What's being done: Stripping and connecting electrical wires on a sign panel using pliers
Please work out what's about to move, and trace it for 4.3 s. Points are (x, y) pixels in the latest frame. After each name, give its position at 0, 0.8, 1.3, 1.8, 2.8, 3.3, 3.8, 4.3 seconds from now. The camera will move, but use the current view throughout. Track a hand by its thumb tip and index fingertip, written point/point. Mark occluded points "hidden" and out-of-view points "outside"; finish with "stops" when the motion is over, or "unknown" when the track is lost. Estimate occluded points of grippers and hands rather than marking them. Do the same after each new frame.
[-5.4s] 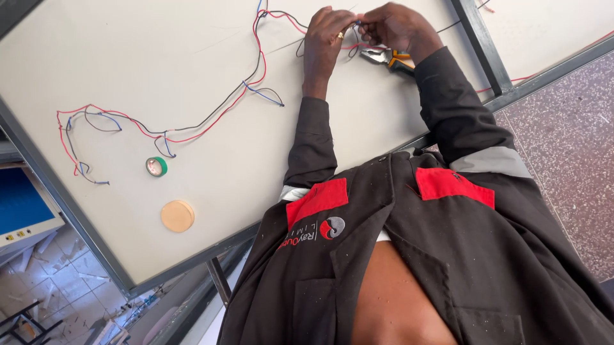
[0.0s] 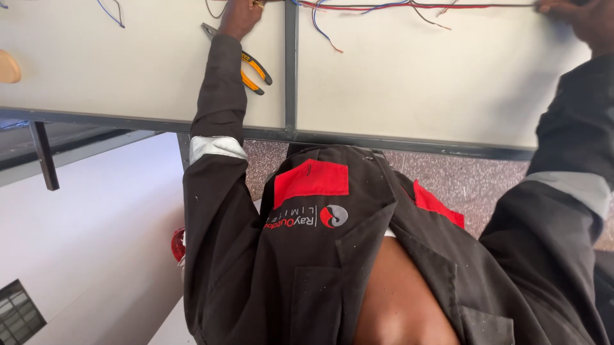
orange and black pliers: (244, 61) (244, 61) outside (444, 11) (537, 32) (491, 10) outside outside
red, black and blue wire harness: (355, 7) (249, 10) outside outside outside outside outside outside
right hand: (535, 2)/outside (385, 35)/(382, 36) (316, 49)/(330, 38) (360, 71)/(358, 51) (363, 54)/(370, 56) (387, 47)/(378, 53) (384, 21)/(374, 34) outside/(373, 9)

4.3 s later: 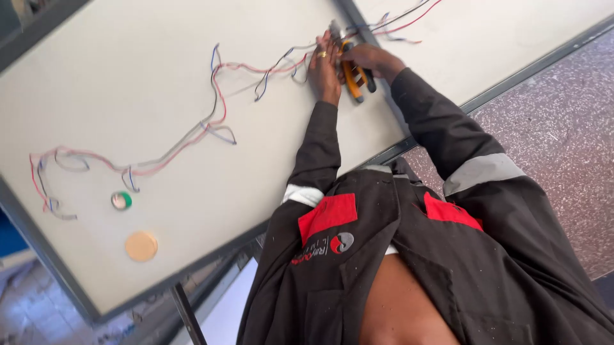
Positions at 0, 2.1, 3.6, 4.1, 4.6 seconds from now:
orange and black pliers: (349, 61) (366, 86) (352, 60) (364, 70) (376, 81)
red, black and blue wire harness: (230, 65) (212, 90) (224, 55) (226, 56) (229, 56)
left hand: (319, 39)/(328, 31) (323, 61)/(323, 43) (307, 40)/(314, 39) unknown
right hand: (340, 56)/(341, 67) (366, 71)/(363, 85) (347, 53)/(361, 45) unknown

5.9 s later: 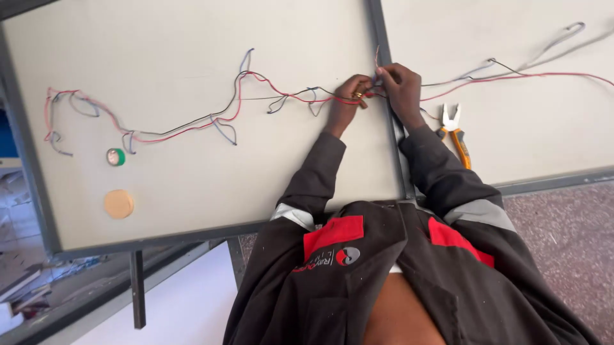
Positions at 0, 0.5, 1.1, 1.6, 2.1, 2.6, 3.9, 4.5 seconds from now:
red, black and blue wire harness: (259, 77) (265, 78) (258, 70) (260, 67) (261, 66) (267, 67) stops
left hand: (367, 88)/(373, 84) (365, 79)/(369, 80) (349, 69)/(341, 76) (363, 85)/(368, 80) (365, 79)/(368, 83) (373, 79)/(373, 75) (368, 85)/(370, 72) (360, 77)/(364, 86)
right hand: (378, 68)/(378, 80) (372, 77)/(377, 79) (381, 61)/(381, 71) (360, 65)/(362, 71) unknown

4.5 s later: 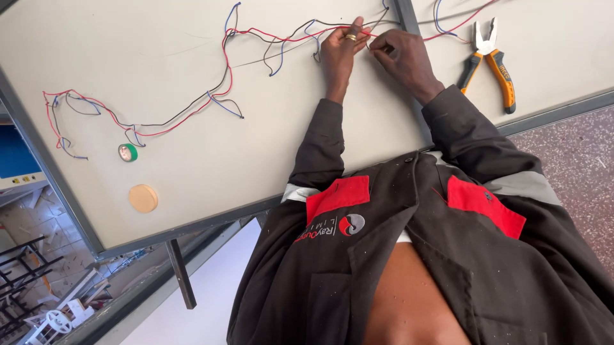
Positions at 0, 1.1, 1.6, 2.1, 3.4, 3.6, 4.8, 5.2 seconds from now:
red, black and blue wire harness: (249, 32) (249, 32) (243, 27) (244, 32) (245, 30) (243, 31) (245, 33) (208, 95)
left hand: (359, 17)/(364, 28) (365, 32)/(362, 35) (371, 34)/(367, 31) (359, 35)/(364, 39) (351, 44)/(361, 41) (363, 32)/(366, 31) (354, 35)/(370, 32) (354, 47)/(363, 44)
right hand: (375, 50)/(373, 51) (375, 21)/(378, 24) (374, 20)/(376, 23) (376, 29)/(376, 27) (363, 42)/(364, 40) (373, 27)/(375, 35) (379, 33)/(379, 46) (379, 57)/(370, 39)

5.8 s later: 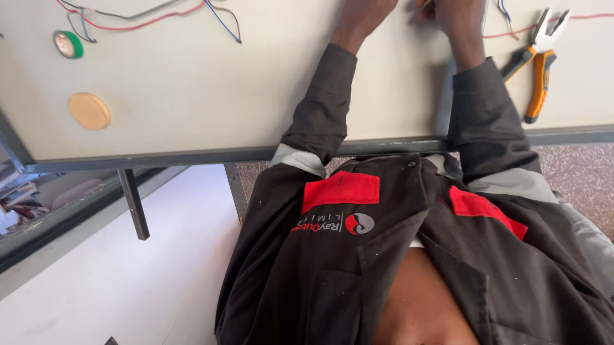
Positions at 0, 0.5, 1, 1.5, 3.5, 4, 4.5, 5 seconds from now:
red, black and blue wire harness: (197, 8) (202, 11) (223, 11) outside outside outside outside outside
left hand: (400, 8)/(408, 11) (397, 14)/(405, 14) (388, 13)/(409, 2) outside outside outside outside outside
right hand: (426, 14)/(417, 28) outside/(412, 7) (409, 27)/(414, 5) outside/(416, 6) outside outside outside outside

